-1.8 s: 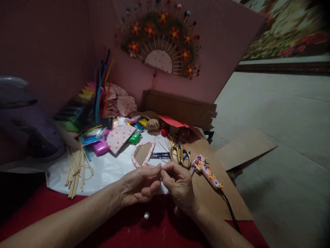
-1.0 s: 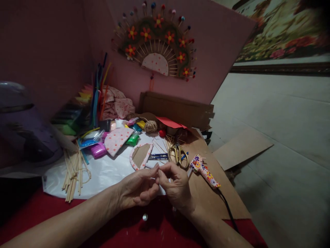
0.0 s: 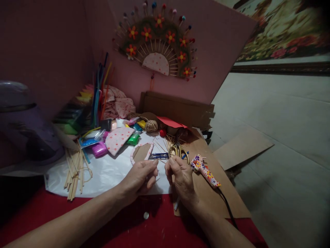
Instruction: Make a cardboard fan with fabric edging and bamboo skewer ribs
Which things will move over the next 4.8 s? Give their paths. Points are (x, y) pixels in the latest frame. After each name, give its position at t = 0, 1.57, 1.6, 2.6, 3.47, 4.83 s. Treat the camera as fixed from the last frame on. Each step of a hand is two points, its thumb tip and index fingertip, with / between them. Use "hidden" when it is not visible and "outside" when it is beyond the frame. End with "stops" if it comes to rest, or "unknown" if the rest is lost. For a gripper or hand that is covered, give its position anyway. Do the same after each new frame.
gold-handled scissors: (177, 151) (176, 149) (177, 149) (135, 189) stops
bundle of thin bamboo skewers: (170, 145) (170, 145) (170, 145) (170, 145) (170, 145) (159, 143)
left hand: (159, 159)/(157, 174) (144, 147)/(143, 153) (142, 145)/(140, 151) (132, 138)/(133, 148) (137, 140)/(136, 149) (133, 140)/(133, 146)
right hand: (170, 158)/(169, 172) (180, 155)/(183, 158) (181, 156)/(185, 159) (178, 145)/(176, 146) (179, 141)/(176, 140) (162, 147)/(161, 147)

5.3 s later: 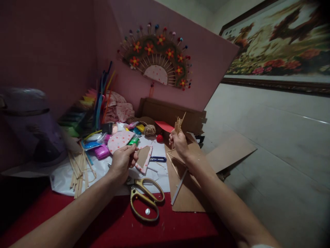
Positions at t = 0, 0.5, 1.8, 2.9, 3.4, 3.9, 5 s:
cardboard semicircle covered in pink dotted fabric: (143, 158) (143, 158) (143, 158) (143, 158) (144, 152) (135, 149) (124, 153)
bundle of thin bamboo skewers: (178, 130) hidden (178, 135) (170, 152) (177, 131) (175, 142) (160, 141)
left hand: (139, 145)/(138, 149) (139, 146)/(139, 151) (139, 148)/(140, 151) (139, 148)/(139, 152) (156, 167)/(158, 167) (140, 158)/(138, 160) (154, 150)/(151, 150)

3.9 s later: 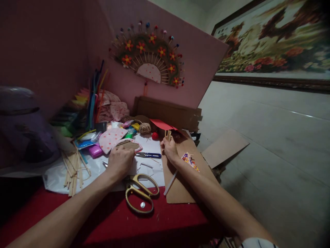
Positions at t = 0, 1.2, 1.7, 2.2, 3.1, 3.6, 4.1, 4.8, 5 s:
cardboard semicircle covered in pink dotted fabric: (129, 147) (121, 149) stops
bundle of thin bamboo skewers: (168, 138) (153, 137) (146, 149) (155, 146) (131, 138) (132, 142) (166, 94) outside outside
left hand: (134, 155)/(133, 157) (147, 147)/(145, 147) (145, 136)/(142, 144) (157, 135)/(152, 144) (137, 128)/(138, 138) (133, 133)/(137, 141) unknown
right hand: (162, 137)/(163, 139) (152, 142)/(152, 145) (149, 156)/(147, 155) (159, 153)/(159, 158) (146, 133)/(148, 143) (142, 133)/(143, 141) (176, 88)/(173, 94) outside outside

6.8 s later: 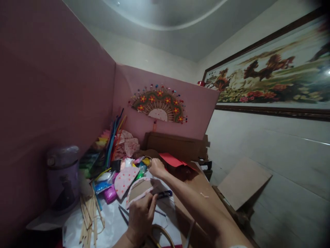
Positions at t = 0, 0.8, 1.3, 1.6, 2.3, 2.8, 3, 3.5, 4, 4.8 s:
cardboard semicircle covered in pink dotted fabric: (139, 190) (139, 190) (139, 190) (139, 190) (139, 190) (139, 190) (151, 191) (151, 175) (139, 173) (130, 170)
right hand: (149, 167)/(149, 166) (178, 81)/(177, 80) (180, 143)/(178, 149) (182, 182)/(181, 186) (174, 196)/(173, 196) (173, 186)/(172, 188) (169, 187)/(169, 189) (170, 192)/(173, 197) (172, 191)/(176, 194) (144, 195)/(142, 194)

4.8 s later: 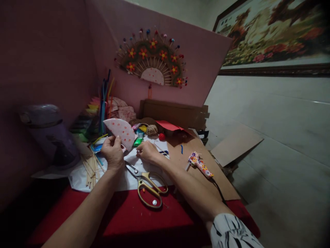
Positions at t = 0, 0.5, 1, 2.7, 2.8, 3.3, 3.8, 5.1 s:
cardboard semicircle covered in pink dotted fabric: (121, 132) (124, 134) (129, 136) (135, 139) (136, 139) stops
left hand: (120, 136)/(119, 138) (122, 137)/(121, 138) (127, 138)/(126, 139) (132, 140)/(132, 141) stops
right hand: (139, 155)/(138, 154) (151, 144)/(149, 144) (179, 187)/(179, 192) outside/(146, 244) (141, 239)/(143, 236) (170, 154)/(167, 153) (170, 165)/(167, 163) (171, 145)/(171, 146)

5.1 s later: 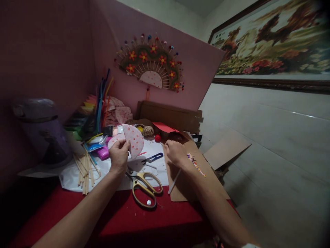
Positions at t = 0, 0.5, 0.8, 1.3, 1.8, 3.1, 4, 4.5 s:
gold-handled scissors: (138, 179) (138, 179) (138, 179) (138, 179) (138, 179) (156, 161) (156, 147) (153, 145)
cardboard semicircle covered in pink dotted fabric: (133, 141) (150, 149) (155, 148) (152, 149) (155, 147) (122, 131) (121, 134) (127, 136)
left hand: (131, 140)/(130, 141) (148, 149)/(144, 150) (143, 145)/(141, 152) (153, 142)/(153, 148) (156, 148)/(154, 147) (119, 126)/(121, 131) (118, 129)/(120, 131) (125, 131)/(126, 132)
right hand: (166, 146)/(167, 147) (157, 148)/(158, 156) (160, 149)/(162, 153) (165, 154)/(159, 149) (162, 147)/(162, 155) (164, 167)/(163, 161) (166, 148)/(165, 145) (158, 159)/(155, 157)

